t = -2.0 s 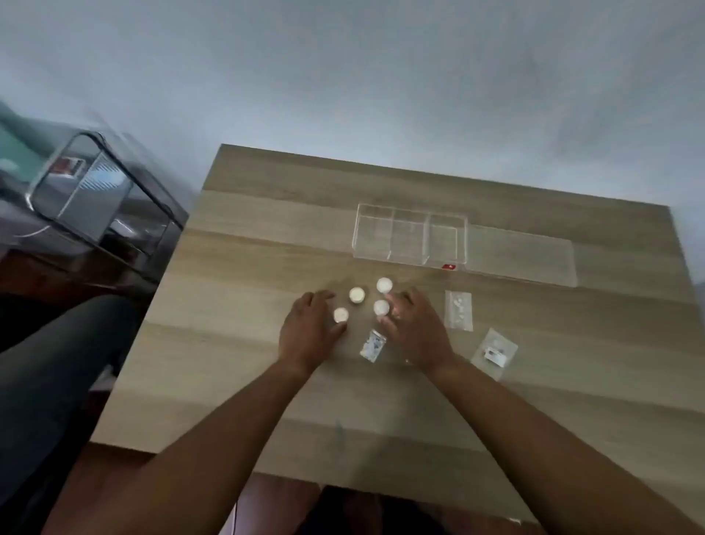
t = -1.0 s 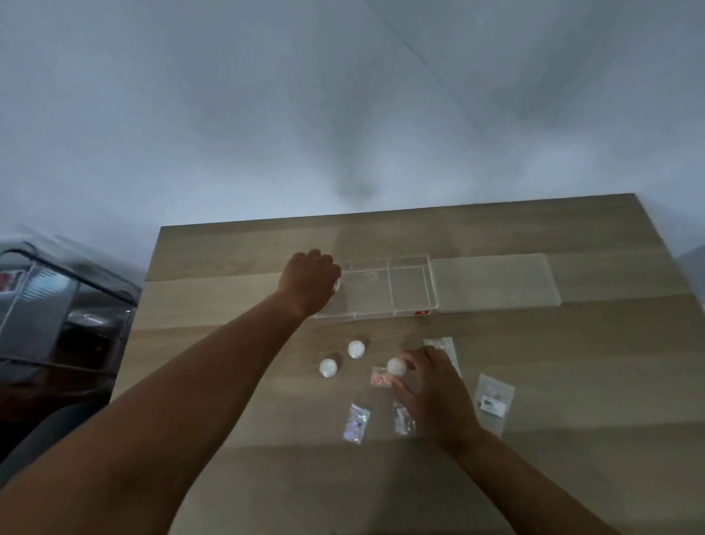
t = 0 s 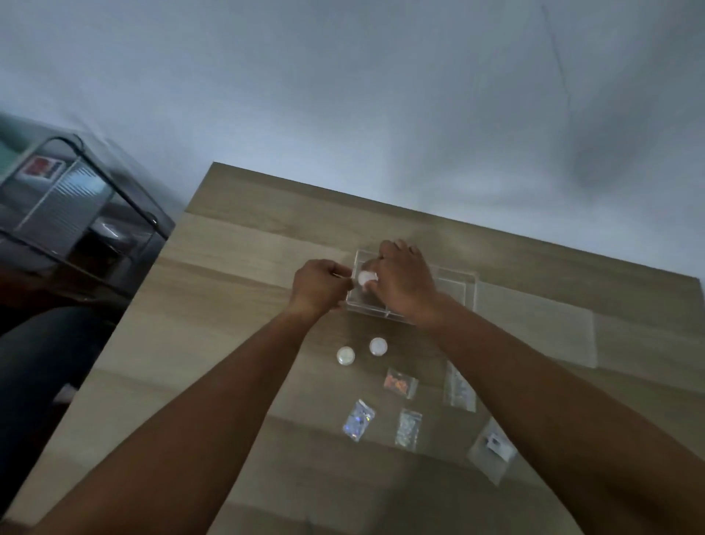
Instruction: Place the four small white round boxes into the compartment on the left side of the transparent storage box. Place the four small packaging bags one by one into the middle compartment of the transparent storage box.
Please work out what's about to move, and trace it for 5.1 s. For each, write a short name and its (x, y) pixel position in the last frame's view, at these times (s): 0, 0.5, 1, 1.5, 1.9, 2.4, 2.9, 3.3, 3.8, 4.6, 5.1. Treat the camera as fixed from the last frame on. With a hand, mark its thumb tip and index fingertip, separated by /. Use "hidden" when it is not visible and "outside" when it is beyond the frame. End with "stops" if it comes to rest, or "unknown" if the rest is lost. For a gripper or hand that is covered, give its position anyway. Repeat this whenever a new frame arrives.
small white round box: (346, 355) (346, 355) (346, 353) (351, 325) (363, 292) stops
small white round box: (378, 346) (378, 346) (377, 346) (382, 343) (415, 349) (416, 293) (376, 290) stops
small bag of pale green pieces: (409, 429) (409, 429) (409, 429) (409, 429) (409, 429) (409, 429) (409, 429) (409, 429) (409, 429) (407, 431) (398, 394)
left hand: (351, 281)/(349, 275) (353, 279)/(351, 274) (348, 362)/(351, 335) (352, 336)/(350, 315) (363, 286)/(358, 276) (371, 273)/(370, 261) (346, 285)/(352, 279) (348, 286)/(352, 279) (352, 331)/(349, 325) (357, 410)/(363, 410) (342, 403)/(353, 400)
right hand: (363, 279)/(362, 265) (365, 277)/(374, 267) (373, 358)/(378, 330) (379, 353)/(386, 335) (414, 360)/(422, 347) (415, 304)/(421, 289) (376, 290)/(382, 276) (377, 293)/(383, 280) (407, 341)/(403, 345) (414, 426)/(417, 429) (409, 389)/(405, 381)

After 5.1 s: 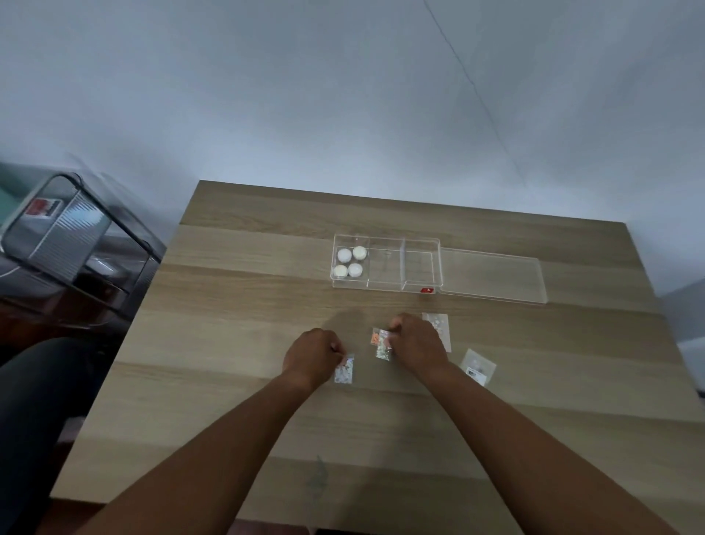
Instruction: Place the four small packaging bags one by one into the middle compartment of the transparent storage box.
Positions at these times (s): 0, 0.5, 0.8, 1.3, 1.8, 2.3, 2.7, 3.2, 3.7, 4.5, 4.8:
small bag of blue pieces: (345, 370) (353, 333) (380, 257) (376, 267) (376, 267) (376, 267) hidden hidden hidden hidden hidden
small bag of pale green pieces: (383, 346) (382, 350) (385, 355) (423, 303) (393, 267) (391, 273) stops
small bag of orange pieces: (377, 338) (380, 336) (383, 340) (421, 290) (384, 262) (380, 269) stops
clear bag of white pieces: (438, 331) (438, 331) (438, 331) (438, 331) (438, 331) (438, 331) (438, 331) (441, 335) (435, 342) (428, 261) (431, 265)
clear bag with white label: (477, 370) (477, 370) (477, 370) (477, 370) (477, 370) (477, 370) (477, 370) (476, 376) (475, 362) (478, 342) (492, 339)
left hand: (336, 357)/(345, 355) (347, 322)/(351, 323) (378, 248)/(381, 247) (384, 248)/(383, 243) (327, 256)/(331, 238) (336, 250)/(334, 236) (423, 306)/(422, 311) (445, 328)/(430, 314) (434, 330)/(435, 331) (420, 252)/(424, 245) (428, 256)/(427, 246)
right hand: (391, 339)/(387, 334) (392, 341)/(391, 332) (397, 341)/(396, 345) (439, 296)/(433, 287) (399, 251)/(390, 256) (402, 246)/(393, 243) (478, 319)/(477, 321) (468, 370)/(497, 371) (486, 363)/(484, 365) (493, 343)/(490, 346) (507, 335)/(501, 337)

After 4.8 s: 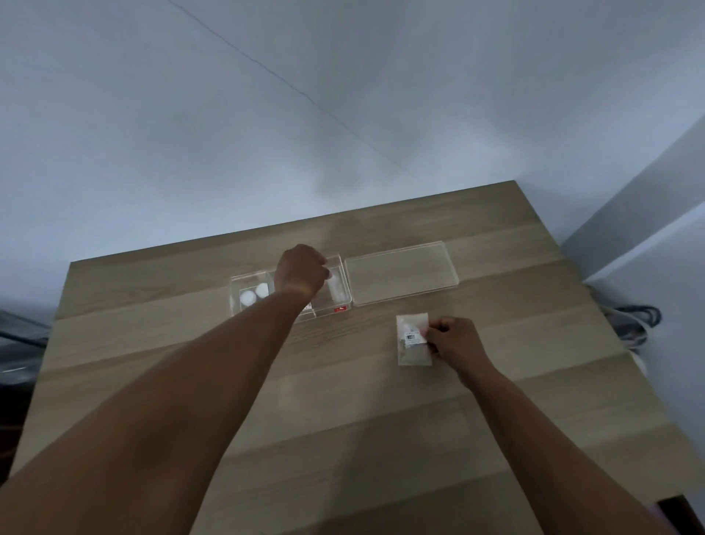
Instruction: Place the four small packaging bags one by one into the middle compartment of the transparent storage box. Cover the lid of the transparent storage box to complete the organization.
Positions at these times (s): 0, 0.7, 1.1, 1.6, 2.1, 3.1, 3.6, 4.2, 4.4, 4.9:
clear bag with white label: (414, 339) (332, 275) (327, 286) stops
transparent storage box lid: (401, 272) (401, 272) (401, 272) (401, 272) (400, 272) (355, 256) (276, 289) stops
left hand: (328, 276)/(326, 265) (228, 313)/(225, 299) (226, 314)/(227, 303) (297, 267)/(301, 251) (399, 290)/(373, 259) (326, 266)/(318, 242) (222, 294)/(206, 271) (216, 306)/(209, 277) (218, 307)/(208, 280) (223, 318)/(216, 298)
right hand: (425, 332)/(421, 335) (337, 265)/(334, 270) (328, 275)/(328, 270) (407, 252)/(404, 249) (454, 278)/(458, 264) (410, 254)/(416, 241) (325, 293)/(335, 271) (326, 292)/(338, 272) (326, 298)/(339, 274) (322, 301)/(337, 274)

